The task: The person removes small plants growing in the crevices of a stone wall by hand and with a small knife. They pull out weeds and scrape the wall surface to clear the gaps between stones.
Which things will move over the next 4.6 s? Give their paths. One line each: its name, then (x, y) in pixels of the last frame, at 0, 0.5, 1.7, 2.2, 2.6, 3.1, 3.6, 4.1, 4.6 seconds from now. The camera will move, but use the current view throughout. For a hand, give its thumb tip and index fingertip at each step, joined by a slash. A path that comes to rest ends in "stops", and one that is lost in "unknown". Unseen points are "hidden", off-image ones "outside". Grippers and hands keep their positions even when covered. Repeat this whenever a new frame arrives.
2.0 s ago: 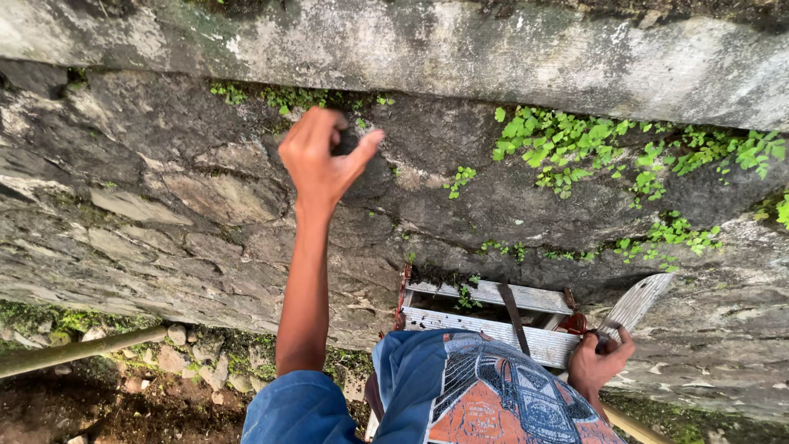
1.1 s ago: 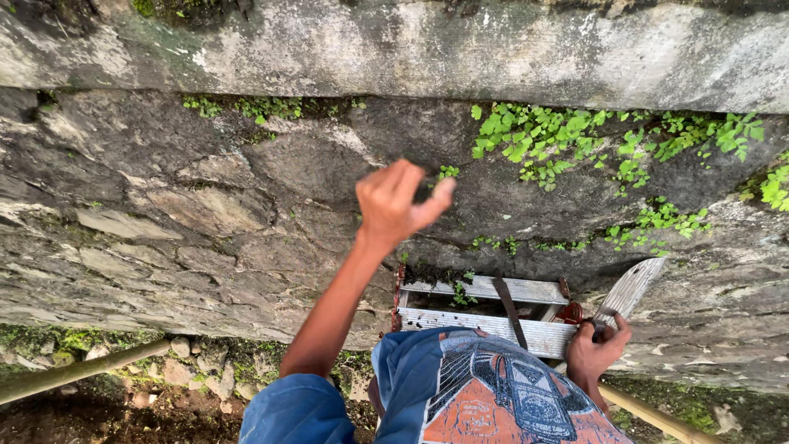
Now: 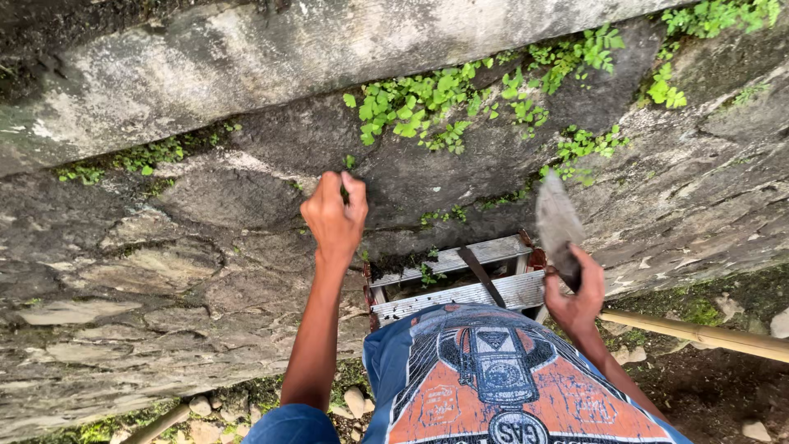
wide-bladed metal knife: (561, 231) (493, 258) stops
clump of green leafy weeds: (385, 111) (385, 111) (374, 129) (389, 114) (390, 114) (376, 105) (408, 103) (382, 172) hidden
left hand: (349, 175)/(345, 190) (451, 146)/(426, 148) (394, 150)/(360, 169) (404, 123)/(360, 126) (389, 114)/(382, 125) (402, 133)/(341, 139) (405, 85)/(388, 112) (403, 154)/(374, 170) (379, 89)/(374, 107)
right hand: (555, 271)/(573, 247) (504, 286)/(512, 260) (502, 279)/(508, 257) (502, 280)/(508, 257) (500, 282)/(508, 258) (503, 276)/(511, 255) stops

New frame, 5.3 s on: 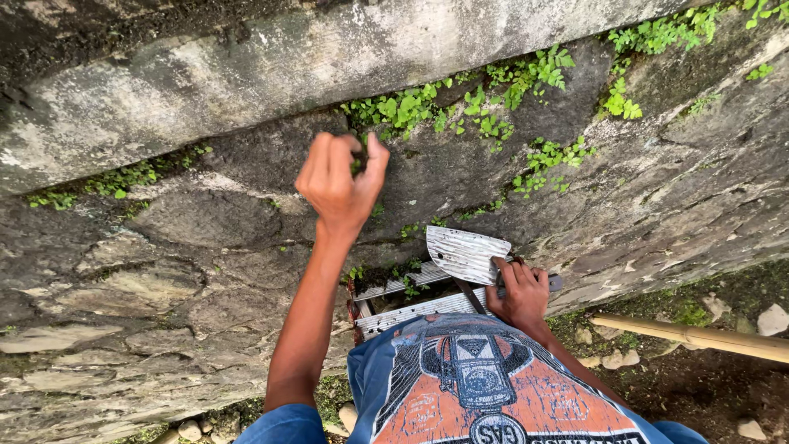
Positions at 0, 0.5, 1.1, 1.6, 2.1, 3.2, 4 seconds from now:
left hand: (364, 131)/(353, 146) (346, 112)/(328, 113) (348, 109)/(338, 105) (371, 122)/(354, 130) (349, 112)/(339, 113) (350, 118)/(342, 116) (355, 128)/(346, 134)

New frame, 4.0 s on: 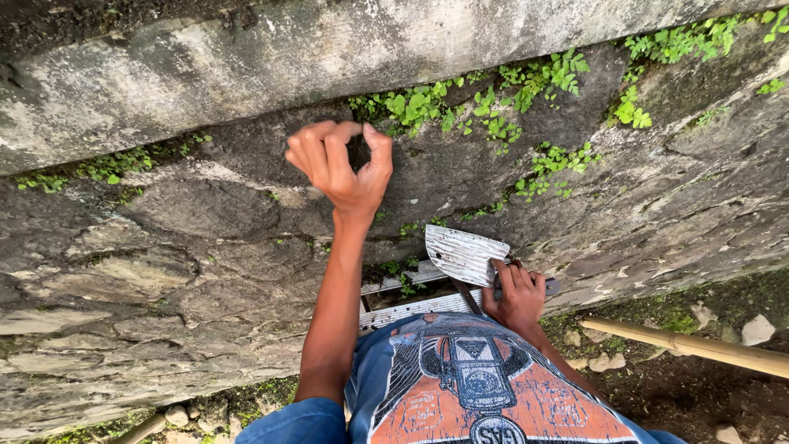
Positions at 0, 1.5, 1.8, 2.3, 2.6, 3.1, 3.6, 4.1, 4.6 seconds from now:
left hand: (363, 124)/(353, 130) (367, 124)/(352, 121) (374, 106)/(365, 109) (374, 113)/(355, 111) (365, 111)/(357, 108) (388, 124)/(363, 121) (416, 95)/(405, 111) (429, 139)/(389, 151) (414, 145)/(395, 169)

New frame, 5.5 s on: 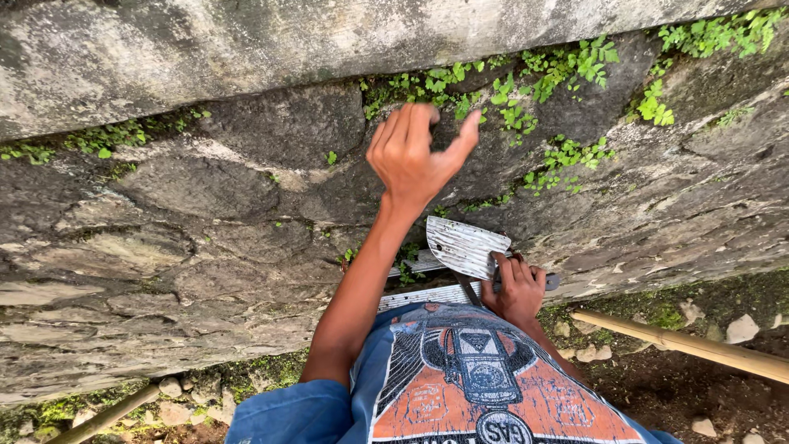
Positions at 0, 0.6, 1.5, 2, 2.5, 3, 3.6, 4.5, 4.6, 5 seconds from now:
left hand: (462, 113)/(434, 127) (448, 101)/(426, 113) (433, 114)/(426, 130) (431, 106)/(411, 124) (427, 112)/(391, 117) (427, 106)/(420, 114) (436, 110)/(397, 120) (414, 120)/(401, 131) (427, 112)/(400, 127) (422, 108)/(415, 121)

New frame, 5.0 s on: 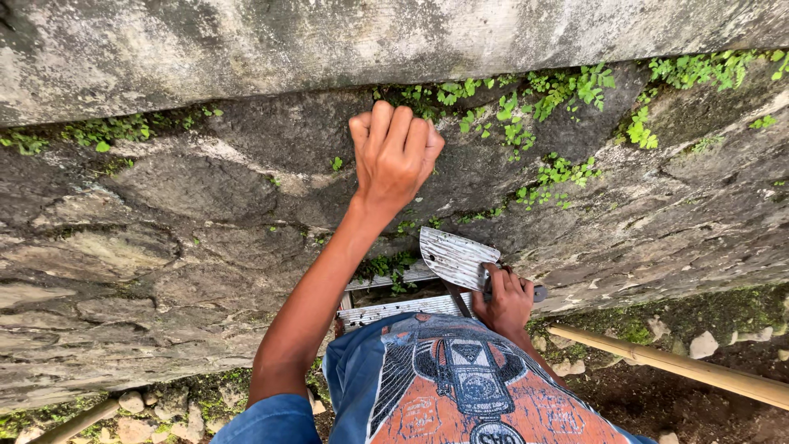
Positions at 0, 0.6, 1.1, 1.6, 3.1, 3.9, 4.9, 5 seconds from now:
left hand: (425, 121)/(418, 134) (436, 84)/(404, 101) (397, 95)/(394, 118) (450, 87)/(436, 105) (469, 83)/(460, 103) (433, 89)/(431, 103) (423, 93)/(414, 107) (436, 99)/(416, 108)

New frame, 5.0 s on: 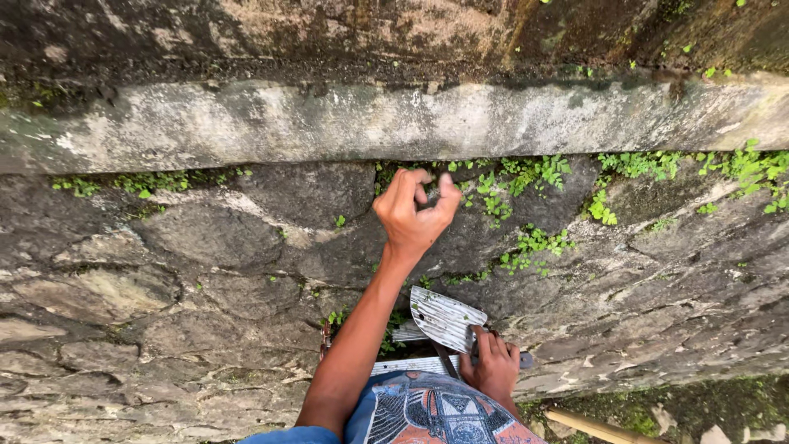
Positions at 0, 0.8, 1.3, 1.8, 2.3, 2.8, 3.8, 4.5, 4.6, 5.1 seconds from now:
wide-bladed metal knife: (454, 323) (455, 324) (455, 323) (460, 323) (462, 331) (464, 329) (465, 329) (455, 337) (451, 336) (431, 343)
left hand: (442, 175)/(427, 181) (431, 174)/(425, 183) (458, 164)/(450, 169) (475, 172)/(456, 174) (477, 171)/(471, 172) (501, 180)/(486, 181) (432, 310)/(434, 305) (433, 350)/(428, 334) (429, 352)/(426, 333) (401, 357)/(406, 341)
right hand: (466, 346)/(476, 325) (467, 348)/(478, 327) (469, 345)/(478, 326) (472, 347)/(482, 326) (474, 355)/(485, 333) (477, 355)/(486, 333) (477, 365)/(484, 335) (463, 360)/(468, 341) (462, 359)/(468, 340) (446, 357)/(443, 338)

